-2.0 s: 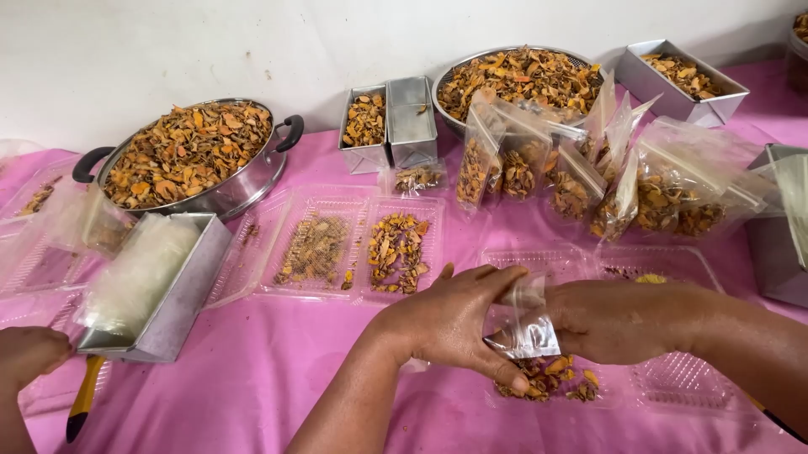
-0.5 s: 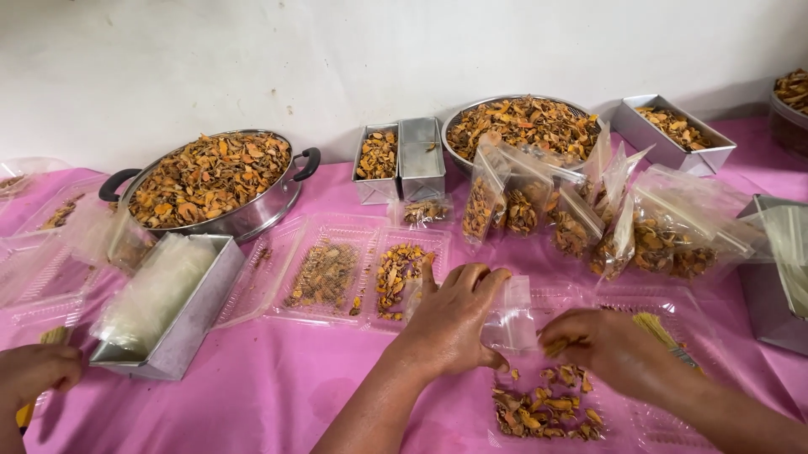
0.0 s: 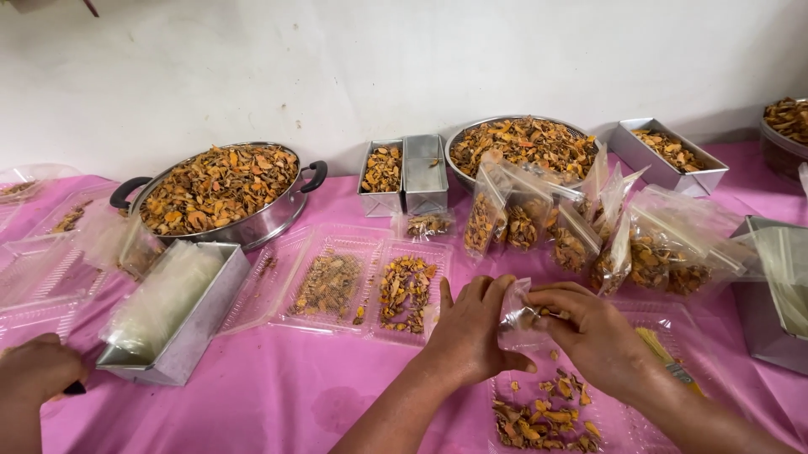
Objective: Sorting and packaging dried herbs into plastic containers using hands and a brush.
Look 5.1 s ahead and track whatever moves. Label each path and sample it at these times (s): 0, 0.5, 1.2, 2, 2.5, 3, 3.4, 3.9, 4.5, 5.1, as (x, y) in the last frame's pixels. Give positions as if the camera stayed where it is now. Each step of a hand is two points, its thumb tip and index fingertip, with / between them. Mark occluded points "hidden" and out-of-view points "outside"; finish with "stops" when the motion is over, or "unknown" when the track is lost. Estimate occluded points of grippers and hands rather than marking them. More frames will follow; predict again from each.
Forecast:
clear zip bag: (519, 315) (517, 295) (480, 269) (488, 276) (493, 278) (492, 279) (494, 279) (511, 286) (512, 291) (523, 303)
portion of dried orange herb slices: (545, 416) (545, 416) (545, 416) (545, 416) (545, 416) (499, 402) (484, 415) (486, 423) (510, 415) (510, 415)
left hand: (535, 373)/(511, 278) (544, 350)/(505, 246) (515, 318)/(477, 225) (520, 330)/(478, 229) (522, 330)/(485, 232) (522, 329)/(484, 233) (523, 331)/(482, 229) (528, 335)/(493, 238) (535, 343)/(496, 236) (548, 362)/(518, 260)
right hand: (540, 317)/(521, 301) (557, 281)/(543, 271) (531, 381)/(506, 353) (575, 406)/(571, 395) (568, 390)/(563, 411) (564, 433)/(533, 439) (510, 431)/(470, 395) (502, 440)/(466, 403) (537, 384)/(521, 371) (539, 304)/(530, 276)

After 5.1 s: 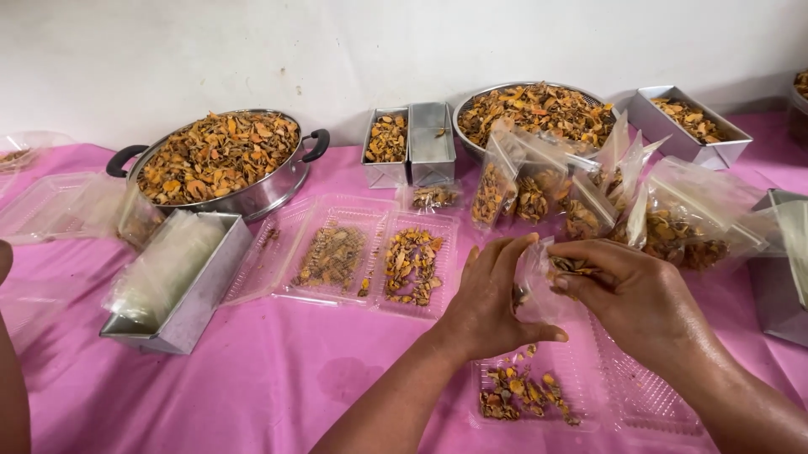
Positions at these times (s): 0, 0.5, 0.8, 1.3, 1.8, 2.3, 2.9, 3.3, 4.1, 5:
clear zip bag: (538, 280) (532, 280) (528, 276) (536, 283) (513, 263) (503, 263) (502, 266) (505, 265) (519, 273) (503, 253)
portion of dried orange herb slices: (524, 393) (524, 393) (524, 393) (524, 393) (524, 393) (499, 383) (484, 400) (506, 412) (535, 405) (511, 407)
left hand: (563, 340)/(534, 236) (563, 341)/(530, 237) (562, 335)/(528, 229) (539, 322)/(537, 246) (536, 318)/(509, 220) (509, 303)/(486, 212) (508, 306)/(492, 219) (510, 307)/(495, 209) (552, 327)/(519, 236) (533, 301)/(491, 205)
right hand: (555, 281)/(546, 252) (575, 289)/(548, 259) (553, 261)/(538, 245) (523, 339)/(543, 342) (518, 313)/(497, 295) (530, 391)/(496, 360) (494, 408)/(476, 397) (550, 402)/(503, 411) (534, 282)/(520, 252) (566, 413)/(524, 419)

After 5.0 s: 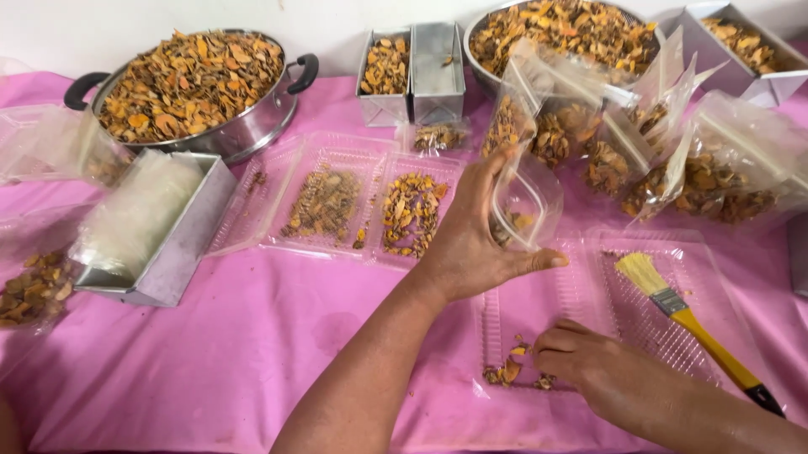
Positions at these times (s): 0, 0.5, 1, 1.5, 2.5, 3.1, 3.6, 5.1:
clear zip bag: (524, 206) (536, 217) (497, 184) (488, 180) (497, 186) (496, 185) (502, 192) (535, 213)
portion of dried orange herb slices: (518, 368) (526, 361) (526, 361) (526, 361) (526, 361) (501, 346) (498, 354) (509, 235)
left hand: (555, 263)/(512, 146) (568, 276)/(533, 160) (546, 233)/(493, 133) (540, 234)/(474, 125) (547, 238)/(479, 131) (545, 243)/(480, 128) (548, 251)/(487, 134) (569, 271)/(520, 152)
right hand: (574, 373)/(530, 379) (607, 226)/(595, 199) (623, 194)/(608, 177) (578, 310)/(546, 316) (615, 356)/(559, 366) (561, 357)/(520, 361) (516, 352)/(488, 352) (618, 277)/(602, 270)

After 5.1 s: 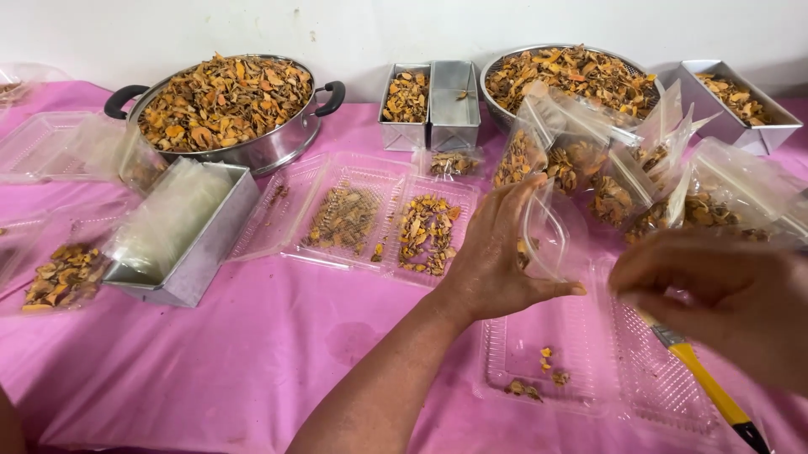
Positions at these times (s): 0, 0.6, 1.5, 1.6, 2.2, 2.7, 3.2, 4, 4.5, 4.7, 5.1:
clear zip bag: (550, 237) (553, 241) (530, 221) (534, 224) (557, 246) (559, 246) (549, 237) (544, 235) (545, 236) (550, 239) (574, 265)
portion of dried orange herb slices: (528, 255) (535, 259) (519, 241) (520, 243) (538, 264) (544, 266) (536, 258) (531, 255) (529, 257) (533, 257) (557, 280)
left hand: (580, 293)/(539, 180) (585, 300)/(547, 179) (567, 278)/(515, 173) (566, 281)/(518, 175) (588, 310)/(551, 190) (585, 309)/(553, 192) (581, 296)/(538, 186) (576, 294)/(534, 184) (578, 296)/(536, 182) (578, 301)/(540, 185) (600, 335)/(572, 207)
right hand: (628, 298)/(613, 291) (608, 198)/(602, 184) (567, 394)/(564, 410) (566, 392)/(571, 404) (623, 225)/(620, 216) (643, 224)/(645, 198) (585, 386)/(575, 401) (594, 397)/(545, 393) (606, 393)/(570, 405) (618, 378)/(571, 389) (627, 251)/(613, 245)

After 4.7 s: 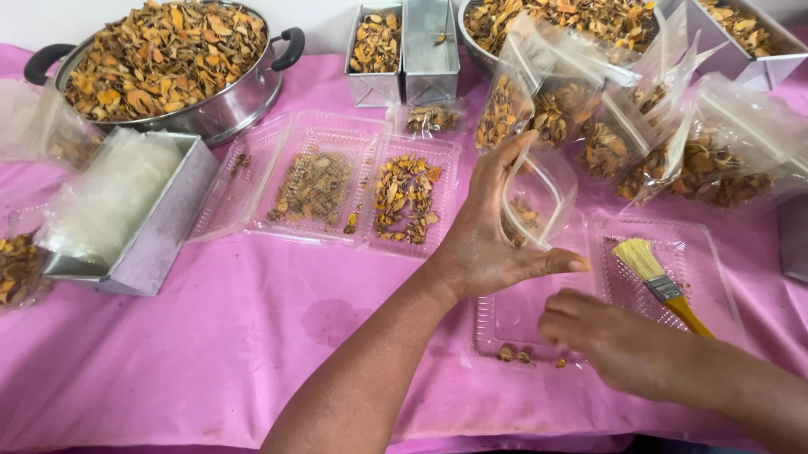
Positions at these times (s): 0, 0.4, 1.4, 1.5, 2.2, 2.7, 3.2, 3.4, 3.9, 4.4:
clear zip bag: (539, 198) (567, 226) (546, 201) (548, 200) (544, 199) (544, 201) (546, 207) (567, 213) (570, 226) (559, 214)
portion of dried orange herb slices: (520, 219) (548, 243) (531, 226) (532, 225) (528, 224) (527, 225) (530, 229) (551, 231) (553, 242) (542, 234)
left hand: (572, 267)/(527, 135) (595, 303)/(564, 160) (579, 273)/(540, 139) (577, 272)/(538, 140) (579, 271)/(538, 136) (577, 273)/(535, 138) (577, 281)/(544, 140) (604, 288)/(561, 142) (601, 300)/(567, 159) (590, 284)/(557, 151)
right hand: (610, 338)/(562, 352) (629, 208)/(613, 202) (570, 342)/(543, 357) (558, 349)/(517, 347) (552, 352)/(484, 351) (549, 359)/(516, 358) (633, 270)/(623, 260) (700, 199)/(696, 177) (580, 207)/(582, 210) (546, 342)/(545, 346)

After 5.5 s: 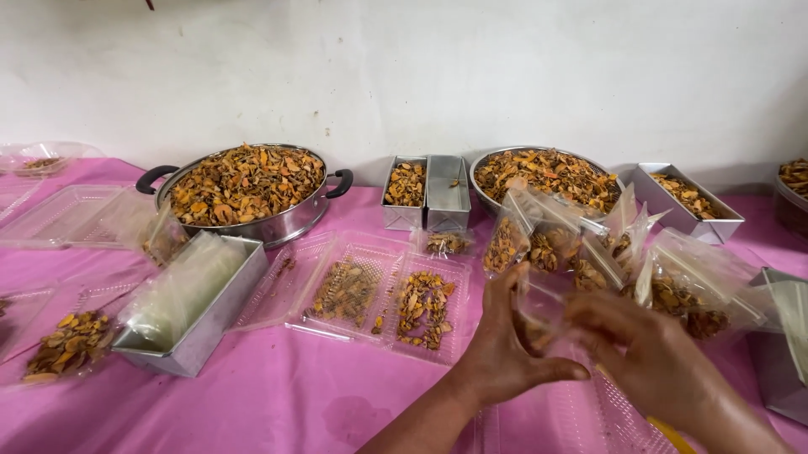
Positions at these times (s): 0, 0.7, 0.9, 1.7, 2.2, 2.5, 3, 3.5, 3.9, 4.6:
clear zip bag: (542, 313) (591, 296) (607, 337) (596, 300) (581, 299) (590, 301) (579, 268) (571, 289) (591, 224) (594, 211)
portion of dried orange herb slices: (534, 334) (589, 312) (603, 355) (593, 313) (580, 311) (589, 313) (577, 274) (571, 301) (582, 238) (584, 223)
left hand: (582, 371)/(525, 260) (561, 278)/(568, 266) (597, 300)/(601, 287) (590, 256)/(584, 249) (568, 264)/(569, 258) (571, 263)/(573, 252) (547, 249)/(549, 240) (535, 245)/(541, 240) (562, 272)/(529, 223) (540, 265)/(528, 232)
right hand: (574, 337)/(563, 336) (646, 308)/(638, 252) (634, 313)/(613, 288) (596, 261)/(578, 247) (585, 270)/(581, 271) (593, 269)/(588, 262) (613, 259)/(597, 245) (615, 254)/(596, 238) (662, 220)/(660, 239) (653, 226)/(670, 216)

